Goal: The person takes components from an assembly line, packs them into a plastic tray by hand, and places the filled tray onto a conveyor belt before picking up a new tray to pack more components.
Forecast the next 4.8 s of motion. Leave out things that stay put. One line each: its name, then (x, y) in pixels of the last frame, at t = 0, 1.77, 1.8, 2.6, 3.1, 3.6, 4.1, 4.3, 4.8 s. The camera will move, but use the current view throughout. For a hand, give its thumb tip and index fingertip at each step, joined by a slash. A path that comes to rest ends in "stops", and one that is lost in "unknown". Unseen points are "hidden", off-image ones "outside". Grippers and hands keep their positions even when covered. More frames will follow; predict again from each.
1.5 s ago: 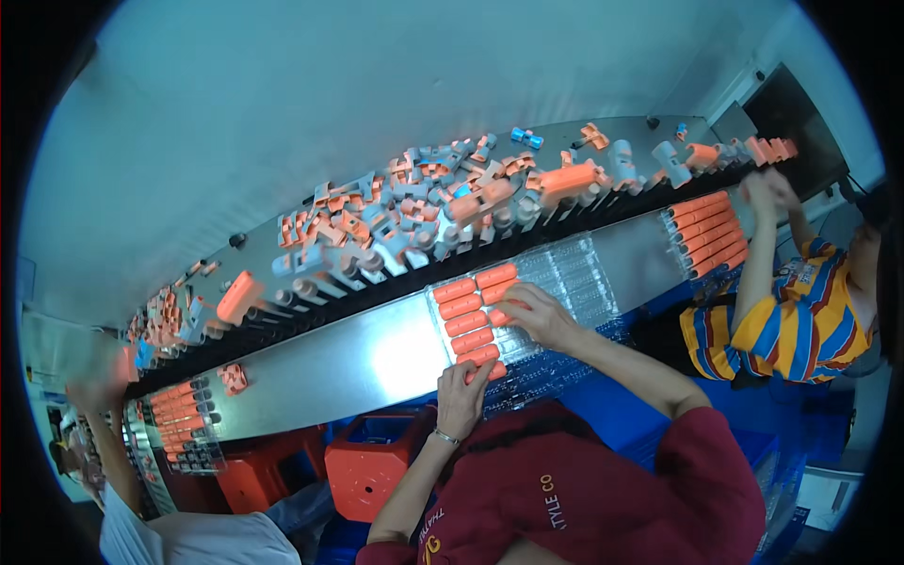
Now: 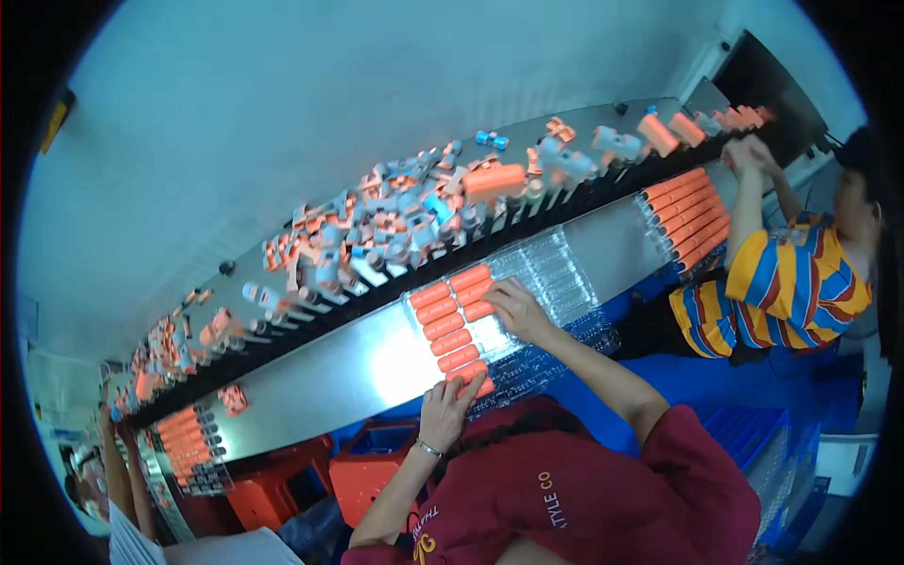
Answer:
orange plastic shell: hidden (495, 314) (496, 312) (502, 314) (501, 296) (493, 316) stops
orange plastic shell: hidden (519, 210) (521, 228) (521, 255) stops
orange plastic shell: hidden hidden hidden (584, 141) (529, 237) (536, 275) (535, 277) (540, 277) (533, 272)
orange plastic shell: hidden hidden hidden hidden hidden (536, 151) (451, 191) (412, 250) (495, 347)
orange plastic shell: hidden hidden hidden hidden hidden (604, 136) (604, 136) (604, 136) (378, 225)
left hand: (474, 403)/(481, 375) (491, 327)/(495, 301) (490, 325)/(495, 300) (499, 326)/(504, 299) (497, 311)/(503, 284) (506, 224)/(514, 199) (430, 208)/(440, 176) (407, 258)/(405, 226) (488, 362)/(489, 332)
right hand: (494, 308)/(487, 300) (528, 210)/(521, 187) (527, 229)/(521, 206) (587, 157)/(591, 137) (542, 247)/(538, 223) (549, 277)/(543, 263) (550, 274)/(545, 262) (549, 267)/(542, 248) (392, 240)/(381, 219)

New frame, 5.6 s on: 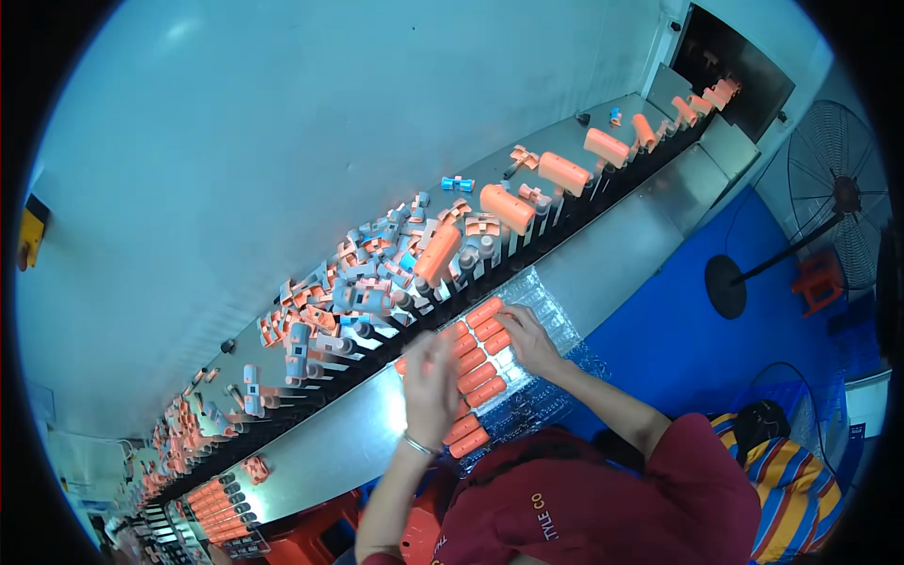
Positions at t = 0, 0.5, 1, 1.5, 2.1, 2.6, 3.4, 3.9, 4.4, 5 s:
orange plastic shell: (438, 251) (368, 305) (461, 412) (497, 399) (496, 409) stops
orange plastic shell: (507, 208) (507, 208) (402, 260) (497, 344) (507, 353) stops
orange plastic shell: hidden hidden hidden hidden (402, 269) (330, 374) (511, 413) (505, 424) stops
orange plastic shell: hidden hidden hidden hidden (536, 188) (536, 188) (477, 344) (520, 368) (521, 366) (522, 374)
orange plastic shell: hidden hidden hidden hidden hidden hidden hidden hidden (353, 331) (283, 394)
left hand: (453, 360)/(450, 329) (361, 325)/(355, 296) (462, 425)/(452, 398) (495, 419)/(497, 390) (406, 289)/(391, 280) (333, 388)/(317, 360) (506, 429)/(506, 402) (460, 372)/(461, 347) (335, 330)/(362, 295) (286, 398)/(281, 383)
right hand: (511, 335)/(496, 316) (513, 329)/(501, 314) (422, 269)/(411, 251) (507, 358)/(496, 342) (529, 354)/(513, 347) (500, 239)/(476, 223) (486, 354)/(473, 335) (539, 366)/(529, 352) (539, 355)/(530, 349) (396, 312)/(387, 290)

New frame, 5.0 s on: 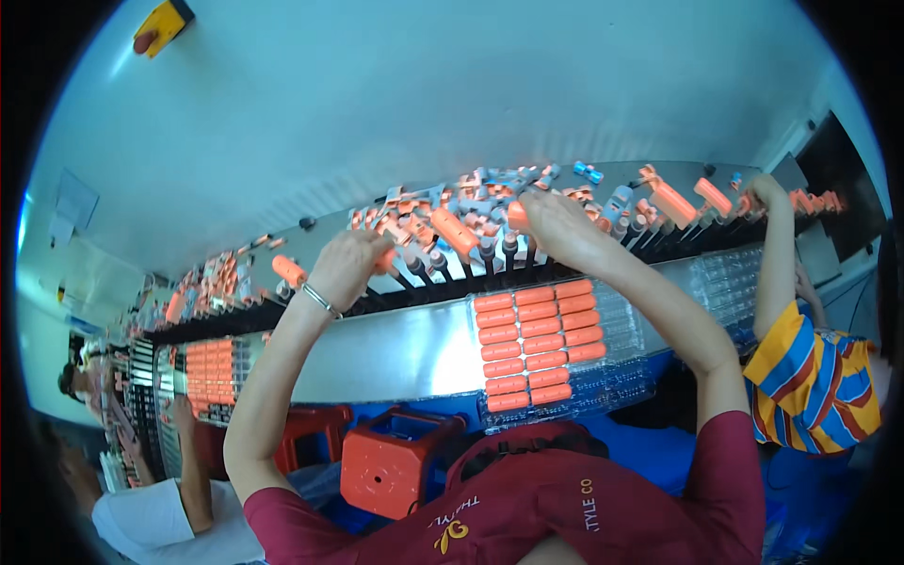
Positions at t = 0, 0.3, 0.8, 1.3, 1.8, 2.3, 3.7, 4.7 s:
orange plastic shell: (383, 258) (333, 271) (509, 406) stops
orange plastic shell: (518, 215) (465, 233) (415, 276) (579, 367) (582, 366) (581, 363) (581, 363) (586, 356)
left hand: (382, 264)/(385, 248) (335, 281)/(330, 259) (509, 416)/(512, 391) (508, 423)/(523, 404) (503, 413)/(493, 383) (505, 395)/(480, 369) (560, 416)/(574, 390) (492, 363)/(481, 335)
right hand: (525, 229)/(525, 207) (474, 239)/(463, 221) (443, 282)/(437, 262) (581, 374)/(577, 357) (596, 362)/(591, 352) (598, 353)/(592, 345) (607, 354)/(603, 349) (662, 216)/(654, 198)

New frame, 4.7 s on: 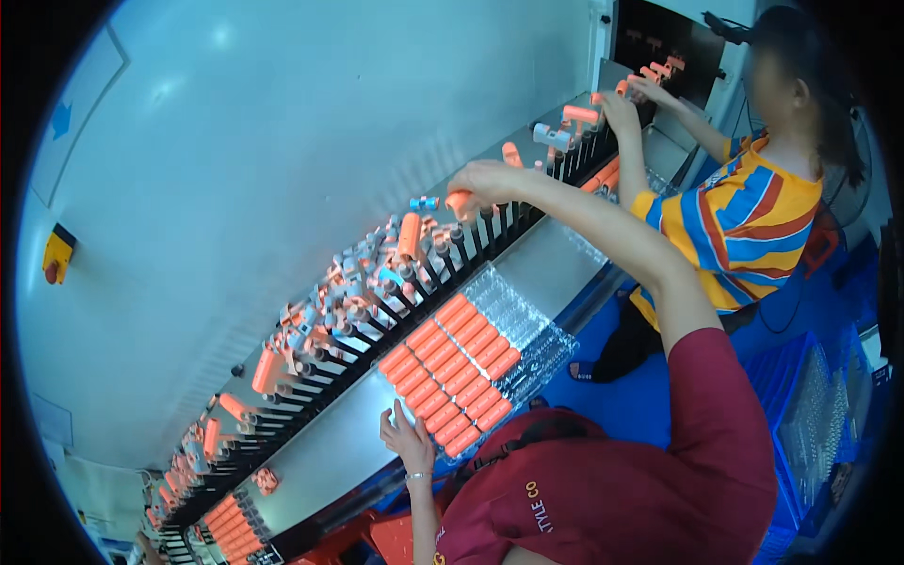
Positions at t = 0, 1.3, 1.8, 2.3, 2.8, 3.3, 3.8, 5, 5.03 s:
orange plastic shell: (460, 203) (517, 373) (516, 381) stops
orange plastic shell: hidden hidden hidden (342, 305) (297, 369) (522, 389) stops
orange plastic shell: hidden hidden hidden hidden hidden hidden hidden (445, 252) (427, 264)
left hand: (420, 419)/(396, 402) (410, 401)/(390, 381) (419, 405)/(400, 384) (424, 422)/(401, 402) (422, 419)/(399, 401) (422, 406)/(403, 386) (420, 404)/(400, 384) (291, 395)/(276, 371) (284, 397)/(267, 370)
right hand: (478, 217)/(464, 207) (523, 353)/(518, 337) (519, 338)/(514, 329) (364, 298)/(353, 281) (308, 358)/(284, 356) (526, 388)/(514, 376) (536, 260)/(529, 248) (461, 250)/(441, 230) (449, 255)/(431, 234)

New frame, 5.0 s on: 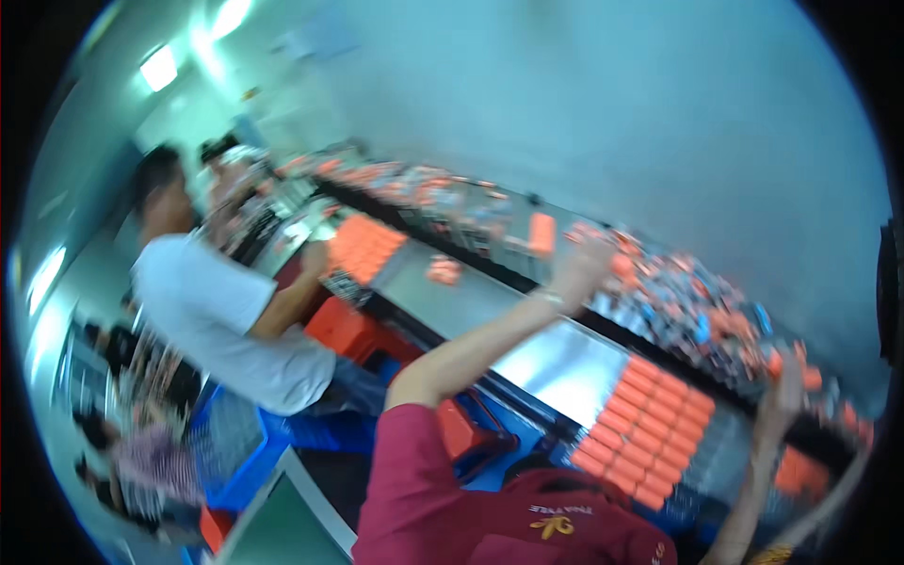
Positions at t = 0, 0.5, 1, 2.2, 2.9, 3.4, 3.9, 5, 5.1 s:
orange plastic shell: (775, 366) (732, 393) (727, 383) (727, 394) stops
orange plastic shell: (620, 264) (608, 348) (696, 413) hidden (718, 406) stops
orange plastic shell: hidden hidden hidden (703, 290) (720, 412) (712, 420) stops
orange plastic shell: hidden hidden hidden (672, 269) (609, 251) (724, 426) hidden (706, 435) (706, 435)
orange plastic shell: hidden hidden hidden hidden hidden hidden (733, 311) (703, 445) (699, 442)
left hand: (591, 272)/(613, 246) (612, 357)/(626, 337) (692, 420)/(709, 400) (666, 280)/(659, 282) (602, 258)/(611, 239) (715, 433)/(735, 417) (643, 406)/(661, 381) (594, 387)/(589, 388) (593, 388)/(589, 389)
right hand: (772, 370)/(785, 349) (730, 405)/(738, 391) (730, 395)/(733, 383) (717, 307)/(725, 299) (725, 419)/(734, 405) (745, 440)/(749, 429) (732, 325)/(730, 324) (705, 455)/(717, 440) (703, 455)/(714, 440)

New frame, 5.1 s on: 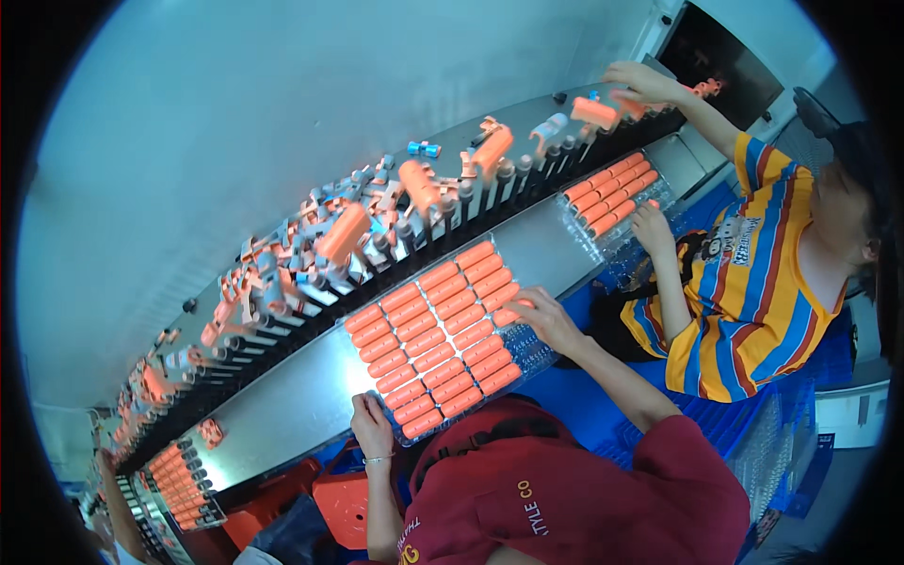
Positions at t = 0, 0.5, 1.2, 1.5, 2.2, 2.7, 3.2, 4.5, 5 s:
orange plastic shell: hidden hidden (384, 294) (436, 351) (518, 357) (515, 356) (508, 344) hidden (535, 316)
grey plastic holder: hidden hidden (364, 311) (416, 359) (182, 410) (147, 393) hidden hidden hidden
orange plastic shell: hidden hidden hidden hidden hidden hidden hidden (512, 139) (421, 181)
left hand: (370, 399)/(370, 402) (370, 401)/(370, 403) (361, 403)/(357, 396) (429, 375)/(420, 368) (199, 405)/(198, 394) (163, 391)/(163, 389) (227, 378)/(231, 372) (543, 339)/(538, 313) (358, 411)/(360, 413)
right hand: (520, 325)/(512, 307) (481, 250)/(474, 241) (374, 307)/(364, 280) (432, 364)/(426, 327) (539, 353)/(523, 342) (540, 347)/(525, 335) (531, 336)/(520, 324) (553, 316)/(542, 314) (458, 182)/(444, 163)

